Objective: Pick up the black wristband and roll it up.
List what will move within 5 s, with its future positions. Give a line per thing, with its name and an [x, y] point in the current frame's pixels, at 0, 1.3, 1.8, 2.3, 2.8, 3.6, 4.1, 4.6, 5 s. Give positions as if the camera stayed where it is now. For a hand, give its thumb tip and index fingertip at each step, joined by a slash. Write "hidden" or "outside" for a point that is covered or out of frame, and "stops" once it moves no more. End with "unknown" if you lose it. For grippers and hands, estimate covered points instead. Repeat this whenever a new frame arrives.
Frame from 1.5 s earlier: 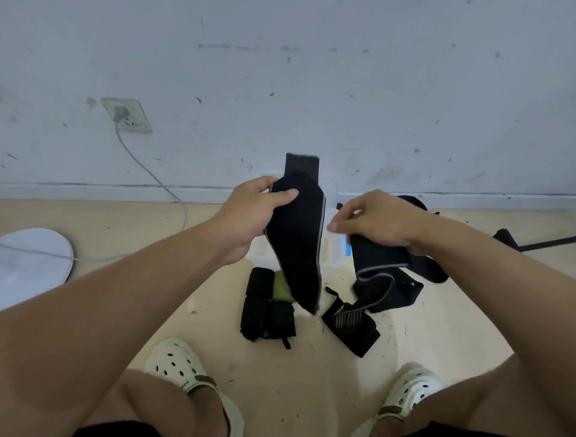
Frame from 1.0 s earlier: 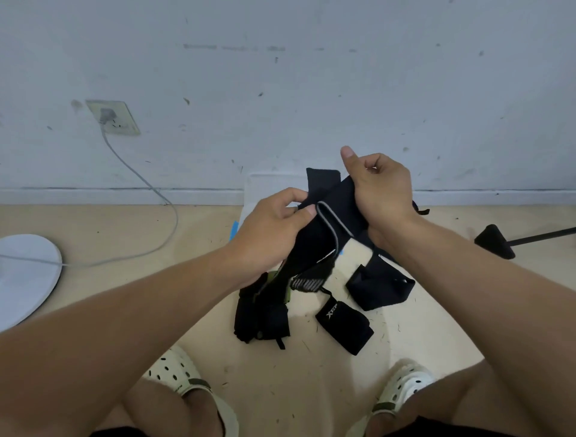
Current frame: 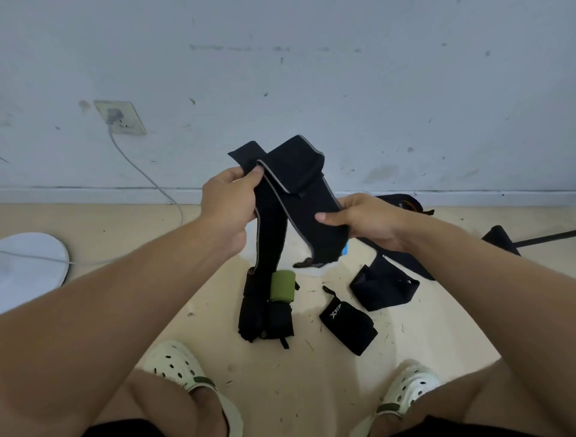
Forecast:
black wristband with grey trim: [268, 221] [281, 237] [282, 237] [280, 242] [295, 191] [321, 230] [312, 238] [316, 242] [383, 259]
black wristband with grey trim: [306, 194] [318, 221] [329, 222] [317, 211] [314, 222] [370, 226] [352, 248] [309, 190] [307, 224]
left hand: [261, 168]/[265, 171] [298, 190]/[300, 187] [289, 184]/[289, 183] [283, 190]/[283, 189] [293, 191]/[288, 212] [323, 186]/[325, 206] [319, 179]/[317, 182] [287, 172]/[293, 179] [298, 167]/[302, 167]
right hand: [319, 221]/[313, 223] [301, 222]/[323, 192] [326, 220]/[330, 186] [354, 168]/[328, 185] [362, 167]/[366, 173] [376, 152]/[357, 170] [353, 180]/[344, 180] [350, 177]/[340, 188] [334, 193]/[339, 208]

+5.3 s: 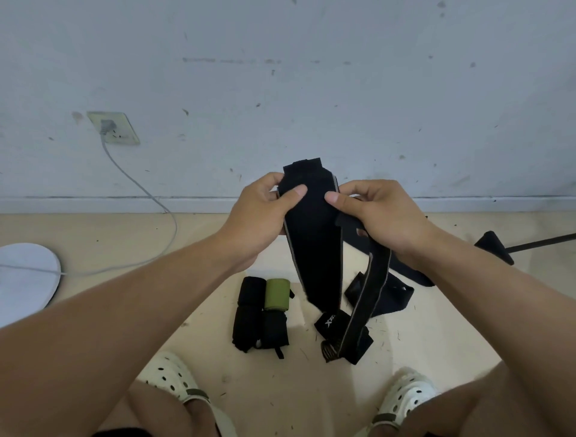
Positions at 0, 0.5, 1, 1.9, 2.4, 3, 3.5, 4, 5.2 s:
black wristband with grey trim: [373, 279] [351, 283] [355, 283] [341, 259] [315, 262] [318, 269] [317, 266] [315, 268] [295, 292]
black wristband with grey trim: [314, 234] [307, 224] [313, 225] [298, 212] [286, 181] [286, 182] [292, 179] [297, 183] [306, 224]
left hand: [303, 188]/[303, 184] [314, 206]/[313, 196] [318, 227]/[314, 203] [289, 203]/[287, 180] [284, 190]/[283, 167] [281, 188]/[281, 162] [312, 216]/[292, 168] [310, 229]/[297, 162] [310, 197]/[316, 196]
right hand: [331, 193]/[331, 206] [327, 187]/[332, 212] [330, 189]/[329, 209] [338, 191]/[324, 187] [311, 214]/[315, 214] [316, 221]/[317, 214] [314, 219]/[323, 212] [317, 221]/[325, 223] [336, 191]/[339, 202]

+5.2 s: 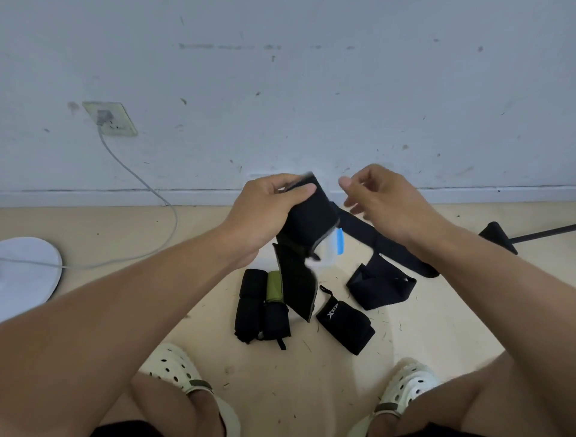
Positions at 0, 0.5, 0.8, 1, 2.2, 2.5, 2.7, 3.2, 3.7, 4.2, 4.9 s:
black wristband with grey trim: [297, 284] [278, 313] [292, 304] [303, 310] [312, 309] [312, 309] [311, 310] [313, 311] [310, 310] [307, 319] [318, 355]
black wristband with grey trim: [308, 214] [324, 244] [350, 238] [353, 244] [323, 210] [327, 214] [322, 215] [325, 225] [322, 224] [326, 227] [328, 244]
left hand: [312, 187]/[319, 185] [296, 196]/[296, 216] [321, 193]/[317, 209] [342, 215]/[335, 219] [344, 227]/[336, 183] [329, 212]/[330, 191] [321, 208]/[326, 194] [327, 198]/[327, 202] [320, 200]/[322, 188] [323, 198]/[323, 195] [327, 213]/[327, 202]
right hand: [339, 181]/[342, 192] [349, 259]/[347, 265] [343, 220]/[344, 231] [342, 215]/[327, 218] [334, 211]/[317, 210] [333, 201]/[341, 184] [329, 200]/[349, 181] [332, 199]/[338, 191] [336, 209]/[330, 184] [335, 202]/[336, 194] [341, 227]/[336, 205]

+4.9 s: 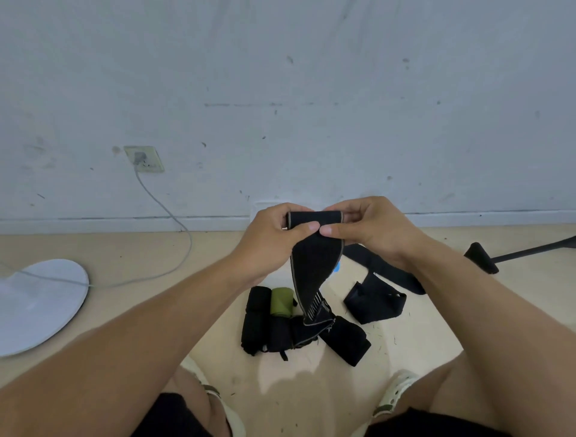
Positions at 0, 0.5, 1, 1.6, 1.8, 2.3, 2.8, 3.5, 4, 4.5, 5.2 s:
black wristband with grey trim: [308, 331] [305, 345] [295, 320] [284, 310] [284, 306] [287, 308] [287, 308] [289, 307] stops
black wristband with grey trim: [315, 248] [320, 247] [301, 231] [290, 235] [288, 233] [289, 240] [289, 239] [301, 233] [304, 238] [304, 236] [304, 233]
left hand: [314, 225]/[314, 217] [310, 201]/[318, 214] [298, 204]/[300, 194] [284, 208]/[290, 211] [284, 218]/[283, 205] [287, 218]/[286, 214] [285, 214]/[287, 209] [294, 209]/[300, 207] [300, 228]/[303, 210] [301, 224]/[300, 210] [301, 218]/[301, 213]
right hand: [323, 234]/[320, 219] [324, 220]/[327, 213] [312, 205]/[307, 198] [300, 217]/[296, 207] [298, 214]/[294, 199] [296, 222]/[291, 210] [295, 224]/[295, 209] [310, 217]/[306, 202] [310, 220]/[311, 209] [313, 223]/[311, 206] [314, 225]/[313, 200]

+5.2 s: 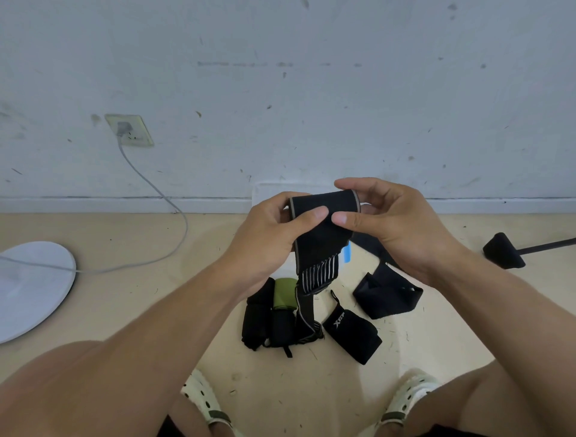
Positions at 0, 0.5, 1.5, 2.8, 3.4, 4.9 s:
black wristband with grey trim: [306, 320] [311, 326] [312, 302] [312, 296] [321, 288] [316, 270]
black wristband with grey trim: [323, 229] [323, 235] [320, 226] [321, 225] [323, 215] [317, 212]
left hand: [320, 210]/[319, 203] [318, 199]/[324, 209] [321, 216]/[315, 199] [320, 220]/[318, 204] [317, 200]/[323, 205] [308, 197]/[315, 211]
right hand: [337, 220]/[335, 187] [331, 223]/[336, 197] [339, 214]/[330, 193] [342, 218]/[332, 196] [339, 218]/[341, 191] [332, 220]/[324, 198]

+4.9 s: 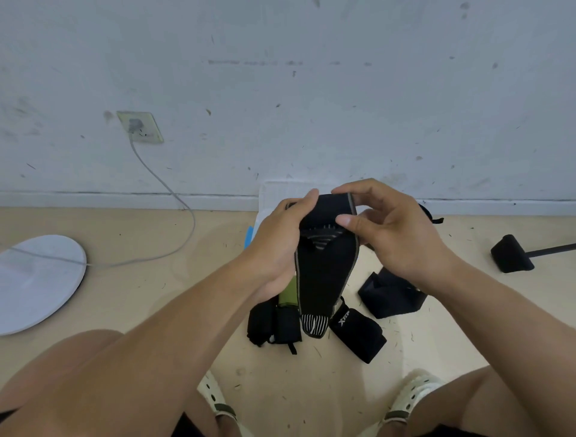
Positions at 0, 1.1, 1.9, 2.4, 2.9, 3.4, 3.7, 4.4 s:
black wristband with grey trim: [324, 266] [325, 261] [330, 266] [323, 254] [323, 252] [336, 245] [327, 254] [326, 249]
left hand: [318, 194]/[324, 209] [324, 204]/[320, 196] [325, 191]/[324, 207] [326, 201]/[341, 213] [327, 214]/[322, 198] [340, 210]/[334, 202] [332, 213]/[326, 199] [335, 211]/[327, 197]
right hand: [340, 217]/[334, 195] [347, 221]/[337, 192] [329, 229]/[334, 212] [334, 232]/[335, 199] [342, 216]/[330, 194] [345, 225]/[346, 191] [344, 218]/[343, 192] [347, 213]/[342, 183]

